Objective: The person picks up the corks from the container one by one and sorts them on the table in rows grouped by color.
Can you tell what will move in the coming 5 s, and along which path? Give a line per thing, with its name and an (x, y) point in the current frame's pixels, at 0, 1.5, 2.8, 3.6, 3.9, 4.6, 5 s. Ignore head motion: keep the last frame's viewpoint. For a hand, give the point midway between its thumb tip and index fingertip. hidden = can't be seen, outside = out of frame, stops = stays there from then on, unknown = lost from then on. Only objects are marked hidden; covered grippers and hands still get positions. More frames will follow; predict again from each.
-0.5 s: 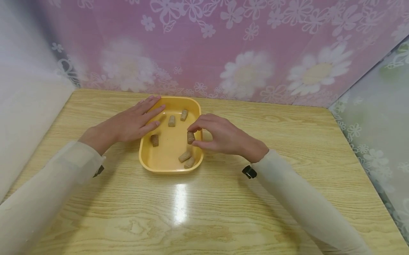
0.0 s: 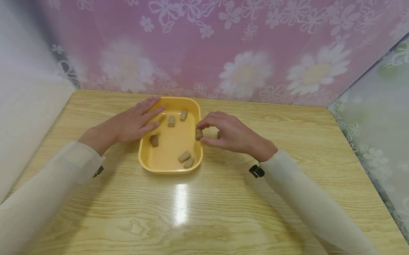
dark brown cork: (199, 134) (226, 130) (242, 133) (241, 136) stops
right hand: (203, 135) (231, 131) (247, 133) stops

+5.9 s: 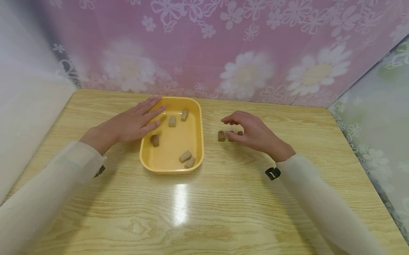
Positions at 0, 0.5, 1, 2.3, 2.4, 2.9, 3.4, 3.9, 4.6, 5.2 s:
dark brown cork: (155, 140) (155, 140) (155, 140) (155, 140) (155, 140) (155, 140) (155, 140) (155, 143) (158, 144) (163, 146)
right hand: (228, 129) (217, 129) (206, 128) (173, 135) (171, 136) (166, 138) (160, 141) (161, 143) (162, 146) (168, 147)

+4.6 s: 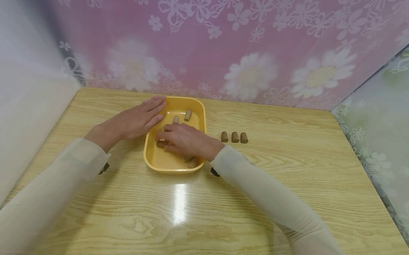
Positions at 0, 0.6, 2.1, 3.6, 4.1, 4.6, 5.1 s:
dark brown cork: (162, 144) (167, 146) (197, 129) (221, 128) (227, 130) (237, 132) (247, 132)
right hand: (166, 146) (172, 147) (201, 130) (226, 130) (232, 132) (242, 133) (251, 134)

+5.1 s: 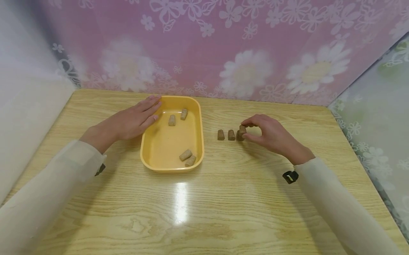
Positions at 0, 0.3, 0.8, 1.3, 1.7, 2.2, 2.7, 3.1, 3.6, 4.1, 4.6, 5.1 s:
dark brown cork: (242, 130) (247, 131) (249, 134) stops
right hand: (247, 131) (251, 132) (254, 134) (254, 136) (253, 136) (253, 136) (254, 135) (253, 131) (243, 130) (234, 129) (227, 128) (221, 130)

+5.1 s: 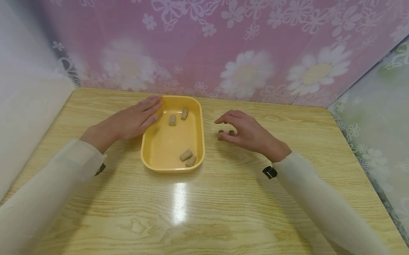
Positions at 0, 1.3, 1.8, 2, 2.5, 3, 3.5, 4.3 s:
right hand: (221, 130) (205, 135) (197, 139) (194, 141) (187, 147) (184, 153) stops

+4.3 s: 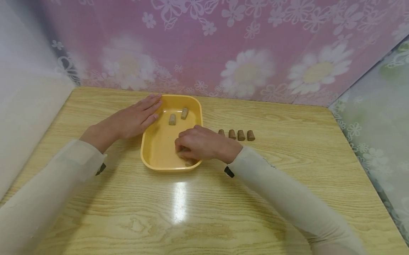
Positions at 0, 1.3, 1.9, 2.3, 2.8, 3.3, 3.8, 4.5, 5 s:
light tan cork: (183, 152) (178, 139) (186, 133) (187, 134) (192, 130) (198, 129) (205, 130) (214, 136) (219, 144)
right hand: (186, 154) (177, 140) (184, 136) (188, 137) (194, 132) (201, 131) (208, 133) (218, 138) (223, 145)

